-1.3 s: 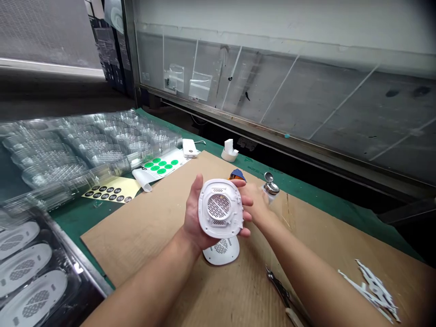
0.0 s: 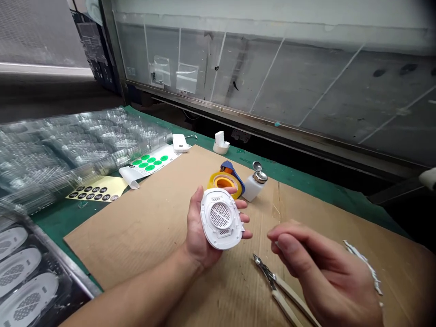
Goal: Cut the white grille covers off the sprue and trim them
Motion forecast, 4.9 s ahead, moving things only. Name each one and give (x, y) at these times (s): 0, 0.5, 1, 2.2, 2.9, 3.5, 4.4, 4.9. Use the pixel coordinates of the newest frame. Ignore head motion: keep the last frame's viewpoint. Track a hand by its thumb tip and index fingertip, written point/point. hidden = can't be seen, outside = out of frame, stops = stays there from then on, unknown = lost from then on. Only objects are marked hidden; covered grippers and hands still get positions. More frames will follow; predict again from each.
white oval grille cover: (221, 218) (233, 233) (233, 235) (233, 236) (238, 240) (231, 233) (226, 228) (223, 226)
white sponge block: hidden (255, 262) (232, 258) (234, 258) (247, 271) (290, 226) (263, 187) (272, 174)
left hand: (201, 186)/(236, 190) (216, 203)/(239, 205) (219, 208)/(234, 210) (222, 210)/(235, 213) (223, 208)/(242, 213) (212, 201)/(237, 204) (212, 198)/(235, 203) (212, 198)/(234, 203)
right hand: (275, 239)/(267, 235) (251, 266)/(244, 247) (241, 269)/(228, 259) (249, 263)/(232, 267) (263, 280)/(246, 278) (288, 233)/(284, 214) (252, 184)/(254, 182) (266, 172)/(268, 168)

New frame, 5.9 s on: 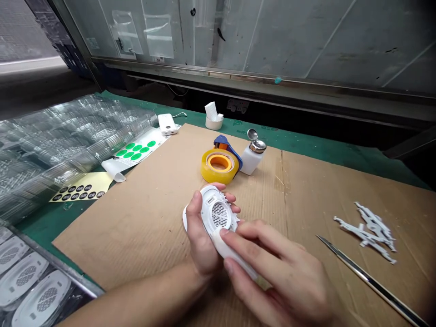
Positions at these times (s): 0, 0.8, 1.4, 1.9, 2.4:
white oval grille cover: (218, 216) (221, 220) (221, 220) (227, 222) (223, 218)
white sponge block: (235, 255) (230, 255) (241, 262) (327, 213) (316, 209)
left hand: (198, 189)/(221, 188) (202, 192)/(224, 191) (201, 192)/(224, 190) (199, 183)/(242, 186) (193, 182)/(242, 182)
right hand: (236, 256)/(220, 236) (240, 265)/(221, 253) (244, 258)/(225, 249) (319, 218)/(312, 191) (314, 220)/(311, 189)

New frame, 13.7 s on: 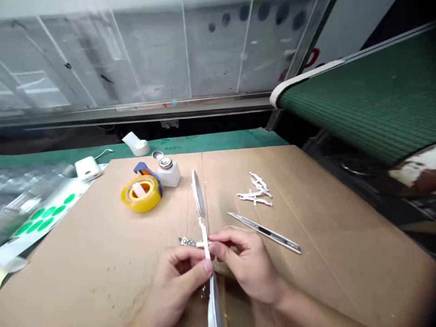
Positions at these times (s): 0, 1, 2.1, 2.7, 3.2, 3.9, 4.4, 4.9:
pair of white grille covers on a sprue: (205, 241) (153, 215) (154, 219) (162, 219) (166, 219) (168, 220) (156, 219) (156, 220)
left hand: (212, 265)/(210, 265) (158, 232)/(163, 223) (168, 225)/(172, 219) (175, 226)/(176, 221) (177, 228)/(177, 224) (178, 231)/(178, 228) (171, 226)/(172, 221) (172, 228)/(170, 222)
right hand: (210, 246)/(207, 248) (289, 175)/(296, 166) (212, 269)/(213, 218) (222, 264)/(194, 260) (218, 266)/(188, 252) (219, 260)/(193, 240) (235, 222)/(238, 226) (237, 226)/(236, 240)

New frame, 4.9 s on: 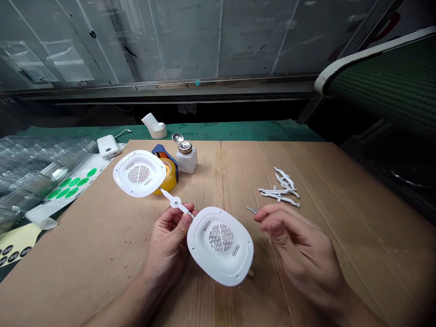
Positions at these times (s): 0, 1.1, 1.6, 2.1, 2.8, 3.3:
pair of white grille covers on a sprue: (176, 203) (183, 209) (186, 211) (193, 211) (196, 194) (168, 166)
left hand: (193, 213)/(190, 206) (199, 222)/(199, 213) (198, 223)/(202, 215) (206, 221)/(209, 213) (173, 216)/(174, 187) (178, 204)/(161, 176)

